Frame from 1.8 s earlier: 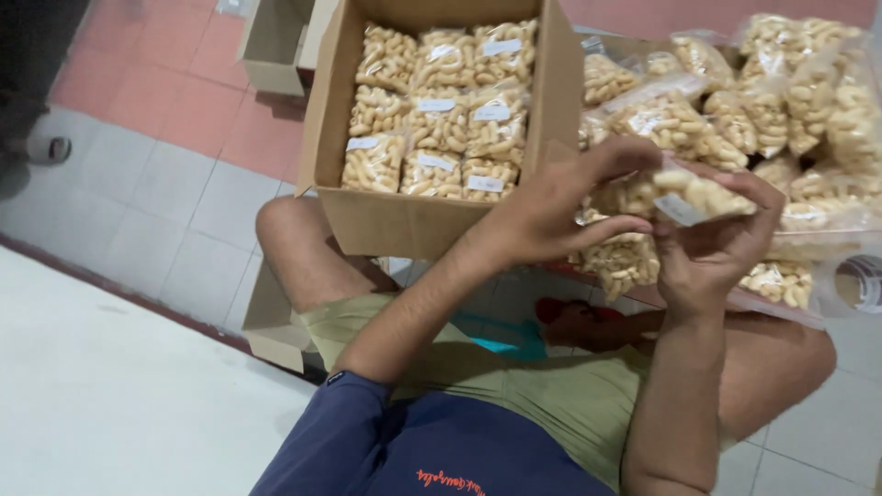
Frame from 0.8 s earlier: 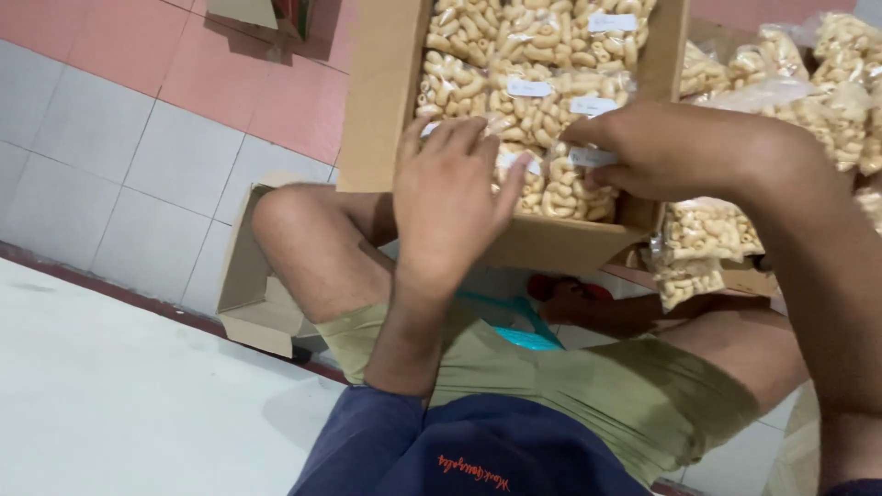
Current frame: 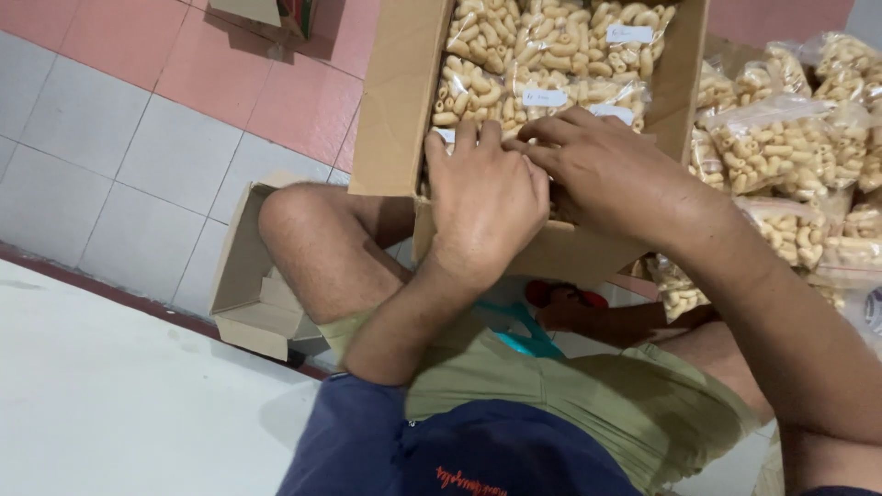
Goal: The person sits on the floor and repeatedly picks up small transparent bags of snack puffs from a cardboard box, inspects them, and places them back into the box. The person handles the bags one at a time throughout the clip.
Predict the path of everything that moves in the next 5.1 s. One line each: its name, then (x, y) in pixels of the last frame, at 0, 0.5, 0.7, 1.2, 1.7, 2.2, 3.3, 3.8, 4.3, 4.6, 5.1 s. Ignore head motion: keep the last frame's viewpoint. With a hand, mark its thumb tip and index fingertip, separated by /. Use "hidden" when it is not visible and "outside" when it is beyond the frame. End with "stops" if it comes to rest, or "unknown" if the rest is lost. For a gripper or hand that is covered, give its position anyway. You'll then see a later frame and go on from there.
clear bag of snack puffs: (565, 204) (552, 195) (552, 194) (594, 192) (612, 189) stops
clear bag of snack puffs: (786, 234) (786, 234) (786, 234) (786, 234) (786, 234) (786, 234) (786, 234) (786, 234) (786, 234) (718, 234) outside
left hand: (528, 160)/(505, 161) (553, 180)/(487, 153) (553, 173)/(493, 152) (516, 181)/(470, 161) (551, 165)/(529, 132) (556, 159)/(534, 132) (585, 154)/(560, 139) (698, 234)/(638, 216) (690, 232)/(642, 215) (673, 235)/(649, 213) (842, 234)/(854, 197)
right hand: (552, 205)/(511, 145) (556, 208)/(544, 169) (553, 195)/(541, 160) (580, 204)/(566, 181) (612, 230)/(596, 175) (605, 241)/(607, 190) outside outside (685, 235)/(760, 174) (671, 253)/(716, 197) (830, 270)/outside

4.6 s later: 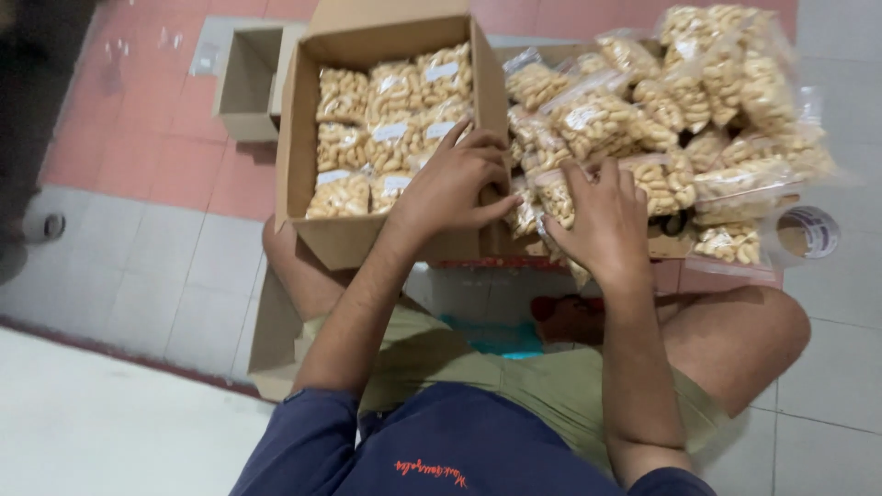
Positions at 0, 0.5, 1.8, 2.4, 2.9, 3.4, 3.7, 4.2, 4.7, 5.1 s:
clear bag of snack puffs: (558, 197) (597, 159) (580, 153) (577, 152) (570, 154) (572, 164) (578, 162) (578, 152) (571, 156) (570, 163)
left hand: (517, 206)/(503, 195) (548, 162)/(559, 134) (548, 168)/(552, 136) (544, 172)/(551, 134) (540, 173)/(542, 134) (544, 177)/(531, 125) (555, 196)/(561, 127) (548, 181)/(546, 119) (554, 178)/(548, 113) (557, 196)/(553, 133)
right hand: (548, 225)/(565, 169) (589, 195)/(620, 123) (552, 185)/(586, 139) (550, 190)/(590, 128) (533, 194)/(579, 139) (545, 194)/(579, 150) (556, 191)/(595, 143) (565, 177)/(606, 135) (547, 190)/(593, 141) (538, 185)/(589, 142)

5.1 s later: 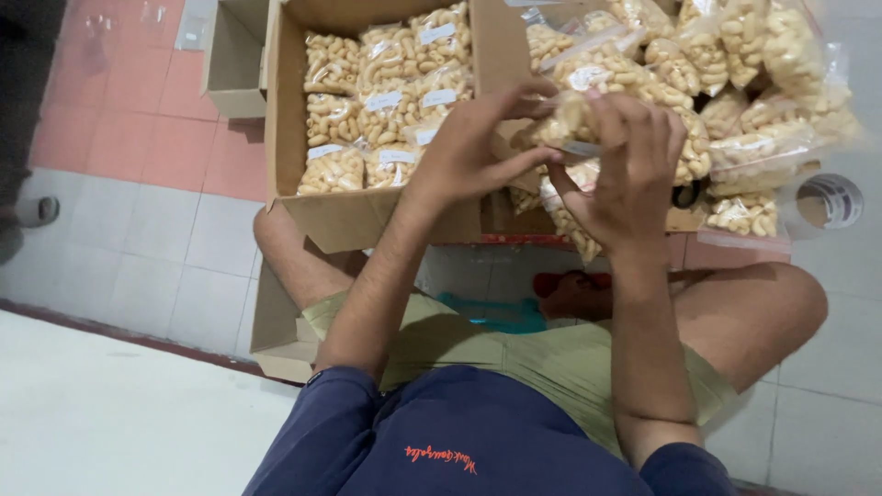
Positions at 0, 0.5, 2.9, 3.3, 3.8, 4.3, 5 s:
large cardboard box of snack bags: (383, 110) (366, 115) (357, 103) (359, 102) (372, 97) (380, 97) (380, 97)
clear bag of snack puffs: (572, 124) (633, 102) (319, 49) stops
clear bag of snack puffs: (599, 72) (599, 72) (599, 72) (599, 72) (599, 72) (584, 58) (607, 55)
left hand: (557, 161)/(553, 89) (377, 168)/(382, 182) (365, 182)/(379, 174) (369, 184)/(382, 174) (385, 181)/(392, 174) (457, 127)/(452, 122) (546, 29)/(571, 22)
right hand: (537, 149)/(593, 98) (567, 132)/(657, 63) (318, 86)/(269, 13) (438, 130)/(433, 101) (662, 151)/(659, 102) (559, 86)/(597, 31) (610, 99)/(604, 65)

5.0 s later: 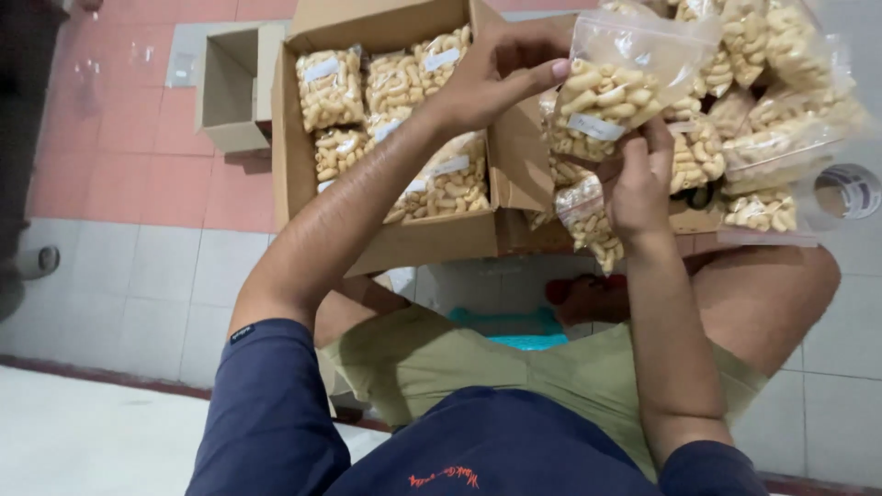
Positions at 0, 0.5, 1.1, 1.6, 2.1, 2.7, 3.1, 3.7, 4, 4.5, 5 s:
clear bag of snack puffs: (620, 85) (586, 176) (526, 193) (596, 142) (615, 114) (597, 124) (588, 124) (603, 131) (612, 135) (609, 108) (603, 97)
left hand: (565, 72)/(586, 61) (581, 103)/(586, 105) (581, 103)/(580, 107) (596, 157)/(630, 97) (594, 119)/(597, 84) (590, 110)/(595, 89) (586, 102)/(584, 95) (590, 132)/(591, 109) (589, 149)/(595, 110) (589, 92)/(596, 81) (578, 73)/(589, 73)
right hand: (625, 126)/(616, 94) (611, 132)/(592, 122) (506, 282)/(508, 163) (573, 164)/(632, 103) (612, 114)/(653, 97) (616, 120)/(612, 111) (612, 120)/(605, 112) (613, 122)/(612, 121) (622, 120)/(619, 116) (637, 119)/(696, 99) (610, 132)/(605, 101)

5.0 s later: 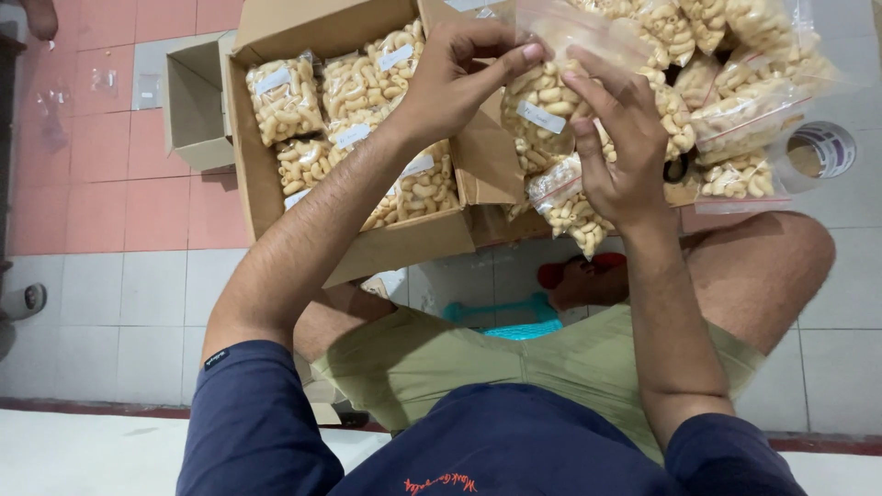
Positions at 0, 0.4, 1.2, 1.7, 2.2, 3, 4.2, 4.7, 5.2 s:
clear bag of snack puffs: (562, 76) (575, 73) (569, 85) (572, 82) (578, 87) (570, 87) (327, 67) (333, 73) (346, 76)
left hand: (535, 53)/(548, 51) (556, 104)/(561, 55) (549, 99)/(554, 62) (551, 94)/(553, 54) (559, 135)/(563, 32) (551, 121)/(553, 46) (282, 108)/(279, 60) (295, 92)/(281, 73) (335, 116)/(327, 50)
right hand: (576, 111)/(568, 79) (588, 106)/(595, 57) (545, 116)/(602, 69) (550, 102)/(604, 80) (583, 112)/(620, 77) (538, 130)/(604, 56) (328, 109)/(294, 55) (324, 140)/(292, 45) (391, 191)/(378, 143)

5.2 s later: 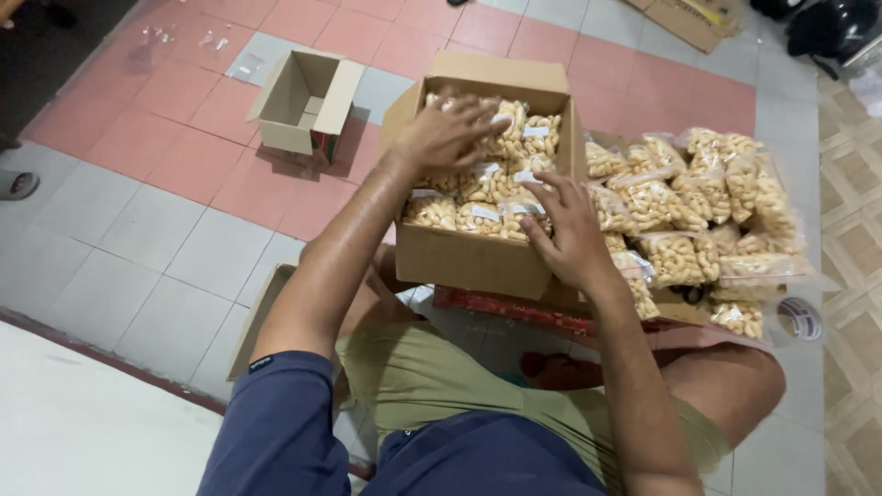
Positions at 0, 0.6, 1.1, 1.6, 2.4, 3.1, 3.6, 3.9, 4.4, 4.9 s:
clear bag of snack puffs: (608, 208) (608, 208) (608, 208) (608, 208) (608, 208) (605, 206) (641, 164) (502, 150) (500, 174) (512, 175)
left hand: (482, 155)/(500, 113) (477, 164)/(500, 124) (478, 157)/(489, 120) (482, 161)/(486, 130) (479, 159)/(485, 130) (483, 151)/(489, 116) (483, 152)/(492, 130) (496, 165)/(496, 132) (497, 195)/(504, 157) (504, 189)/(513, 141)
right hand: (522, 219)/(522, 185) (532, 225)/(524, 208) (535, 224)/(524, 213) (533, 224)/(523, 214) (536, 220)/(526, 207) (600, 210)/(613, 190) (645, 172)/(685, 153) (524, 152)/(527, 131) (509, 172)/(525, 144) (512, 183)/(549, 142)

